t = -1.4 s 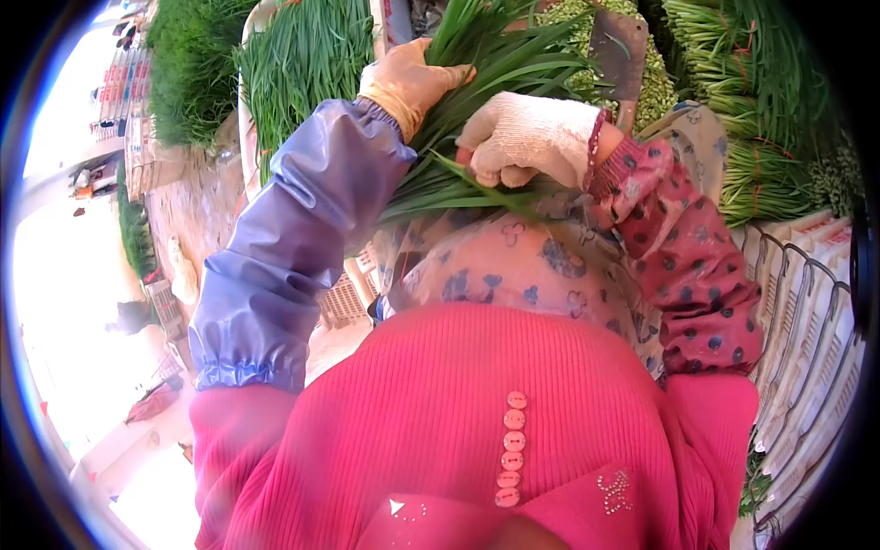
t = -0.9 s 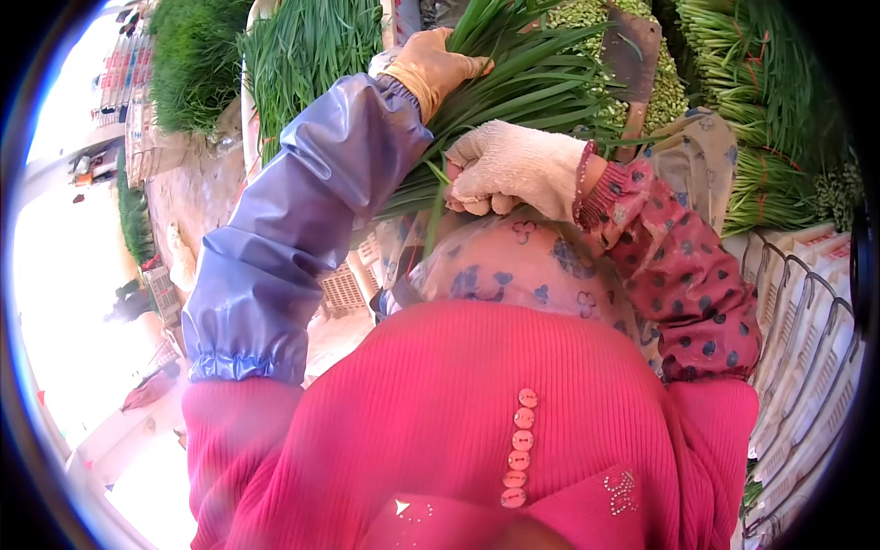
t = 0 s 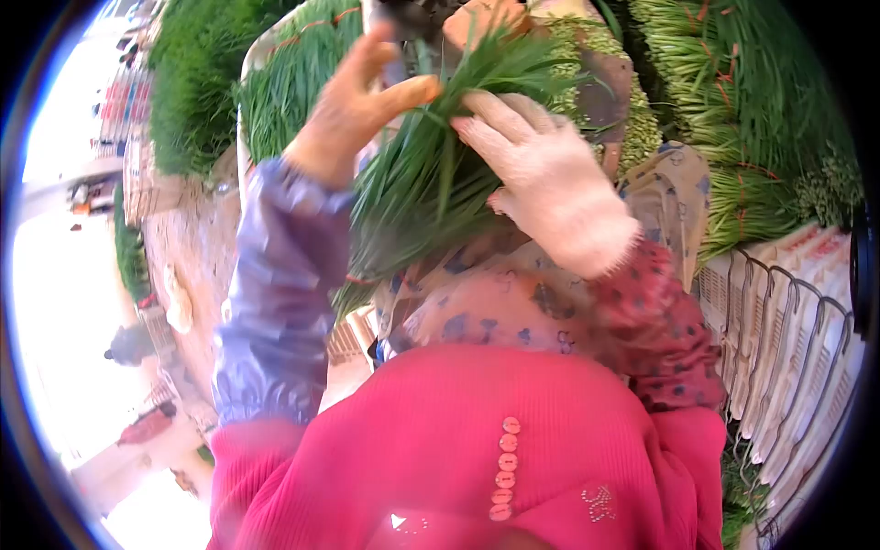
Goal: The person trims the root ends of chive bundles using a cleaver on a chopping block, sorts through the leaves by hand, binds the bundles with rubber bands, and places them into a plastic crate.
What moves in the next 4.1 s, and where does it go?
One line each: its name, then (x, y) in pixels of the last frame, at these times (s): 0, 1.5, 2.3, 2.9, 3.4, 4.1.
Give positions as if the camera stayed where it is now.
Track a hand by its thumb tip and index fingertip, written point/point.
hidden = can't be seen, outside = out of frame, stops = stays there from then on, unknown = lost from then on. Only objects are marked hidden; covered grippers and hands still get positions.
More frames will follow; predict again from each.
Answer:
chive bundle tied with red band: (426, 179) (447, 227) (414, 237) (433, 227) (423, 241) (413, 250)
left hand: (429, 87)/(390, 33) (411, 294)/(390, 226) (336, 304)/(374, 286) (426, 253)/(406, 219) (341, 255)/(359, 236) (272, 189)/(313, 155)
right hand: (502, 180)/(470, 123) (506, 242)/(514, 233) (438, 280)/(435, 224) (449, 258)/(444, 227) (448, 260)/(441, 238) (440, 248)/(429, 221)

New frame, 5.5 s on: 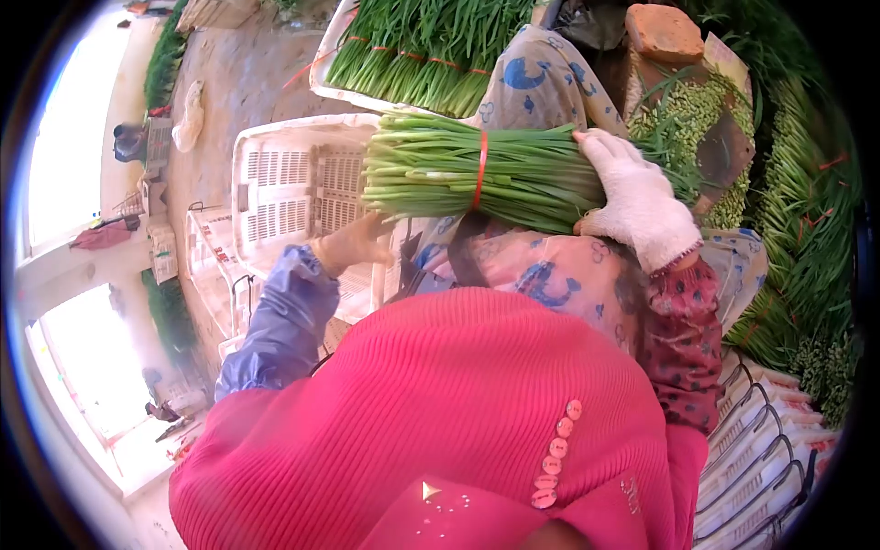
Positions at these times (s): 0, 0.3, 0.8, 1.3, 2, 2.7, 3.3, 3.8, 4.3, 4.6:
chive bundle tied with red band: (523, 172) (525, 167) (564, 158) (554, 157) (482, 132) (542, 56) (517, 67) (525, 59) (566, 83) (547, 59)
left hand: (389, 264)/(401, 203) (336, 186)/(400, 153) (391, 151)/(399, 124) (419, 161)/(433, 141) (320, 101)/(388, 89) (354, 25)/outside (363, 31)/outside (409, 36)/outside (498, 61)/(537, 10) (495, 22)/(528, 12)
right hand: (587, 228)/(575, 138) (466, 179)/(442, 154) (434, 174)/(427, 167) (399, 172)/(392, 170) (508, 190)/(502, 87) (584, 120)/(590, 70) (661, 184)/(674, 176) (620, 102)/(616, 93) unknown

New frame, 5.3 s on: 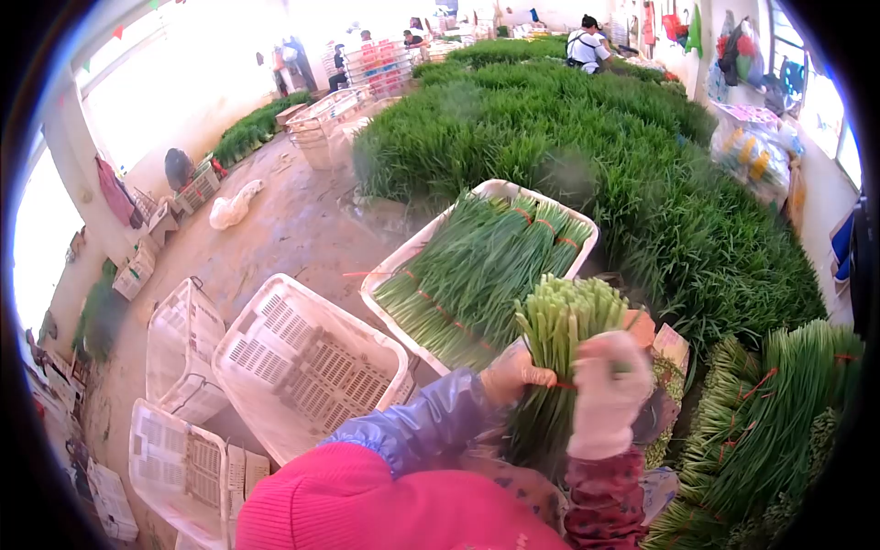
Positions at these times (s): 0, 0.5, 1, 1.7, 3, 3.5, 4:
chive bundle tied with red band: (557, 371) (591, 275) (641, 364) (631, 369) (695, 368) (665, 388) (628, 383)
left hand: (558, 382)/(579, 341) (585, 230)/(584, 220) (625, 390)/(663, 349) (629, 417)/(664, 361) (710, 351)/(734, 305) (677, 397)/(691, 357) (619, 405)/(651, 344)
right hand: (587, 353)/(592, 345) (575, 432)/(588, 422) (626, 460)/(636, 456) (647, 437)/(646, 440) (640, 420)/(697, 394) (672, 413)/(710, 393) (685, 393)/(703, 376)

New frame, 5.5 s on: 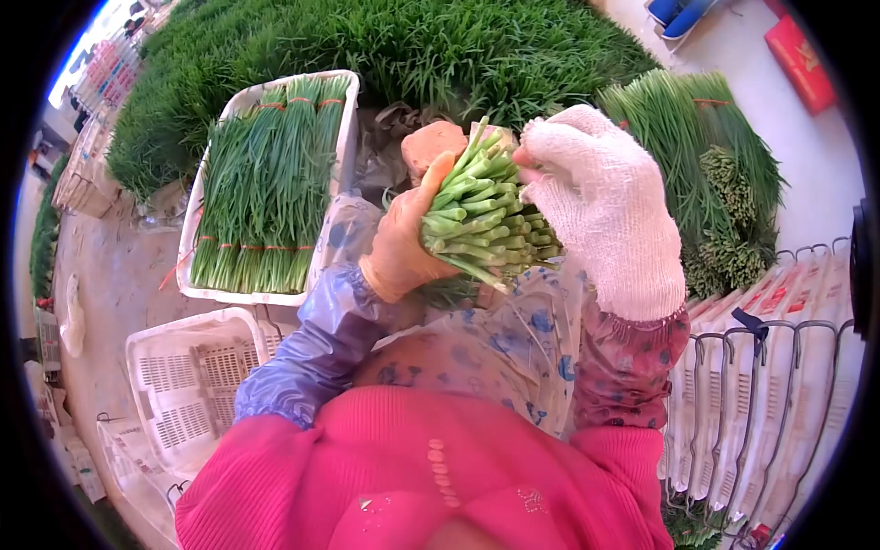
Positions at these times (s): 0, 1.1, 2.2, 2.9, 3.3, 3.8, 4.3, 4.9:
chive bundle tied with red band: (481, 220) (452, 187) (357, 182) (372, 204) (352, 162) (360, 207) (420, 134) (206, 155)
left hand: (480, 234)/(462, 156) (457, 256)/(426, 142) (332, 181)/(361, 147) (344, 196)/(371, 169) (338, 207)/(367, 177) (342, 201)/(370, 141) (412, 223)/(358, 95) (207, 146)/(192, 126)
right hand: (541, 174)/(535, 147) (662, 7)/outside (376, 152)/(374, 149) (398, 196)/(399, 165) (355, 210)/(348, 197) (450, 233)/(438, 140) (425, 237)/(460, 159) (375, 244)/(372, 177)

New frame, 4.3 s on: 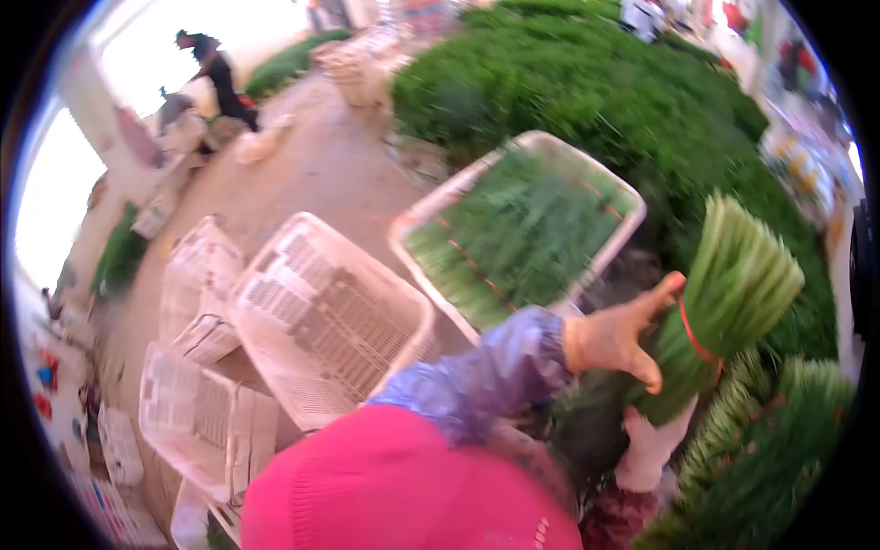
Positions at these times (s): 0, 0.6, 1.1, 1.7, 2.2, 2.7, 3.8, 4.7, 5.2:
chive bundle tied with red band: (687, 337) (560, 202) (473, 166) (524, 188) (545, 172) (538, 170) (543, 195) (550, 170) (543, 184)
left hand: (644, 400)/(674, 270) (564, 208)/(555, 172) (468, 166)/(463, 133) (530, 172)/(527, 169) (550, 166)/(542, 137) (541, 171)/(520, 142) (549, 179)/(534, 151) (564, 214)/(559, 181) (554, 207)/(555, 182)
right hand: (628, 404)/(687, 366) (594, 377)/(631, 330) (558, 434)/(560, 425) (578, 404)/(579, 401) (579, 188)/(571, 175) (545, 191)/(530, 180) (574, 193)/(595, 182) (580, 192)/(590, 181) (579, 206)/(587, 191)

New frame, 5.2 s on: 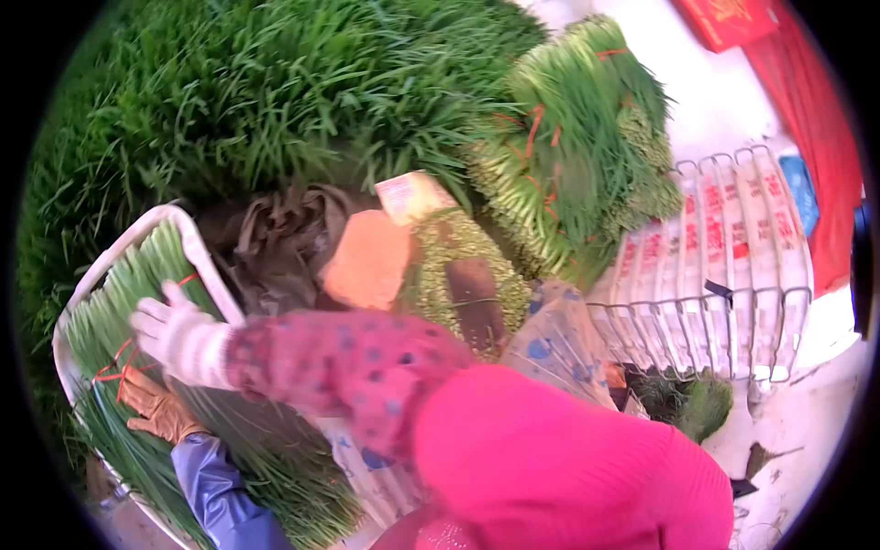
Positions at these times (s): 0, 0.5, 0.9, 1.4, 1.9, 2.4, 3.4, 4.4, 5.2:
chive bundle tied with red band: (635, 124) (635, 124) (635, 124) (635, 124) (649, 126) (632, 111) (665, 107) (546, 420) (553, 434)
left hand: (158, 369)/(125, 367) (148, 377)/(113, 370) (345, 424)/(324, 402) (448, 386)/(427, 370) (444, 367)/(416, 357) (456, 349)/(436, 343) (407, 391)/(394, 379) (557, 455)/(518, 398) (576, 457)/(542, 445)
right hand: (171, 364)/(143, 336) (570, 315)/(572, 302) (565, 341)/(564, 328) (666, 184)/(665, 173) (628, 96)/(649, 103) (622, 117)/(620, 112) (703, 95)/(704, 95) (650, 416)/(634, 366) (577, 407)/(567, 409)

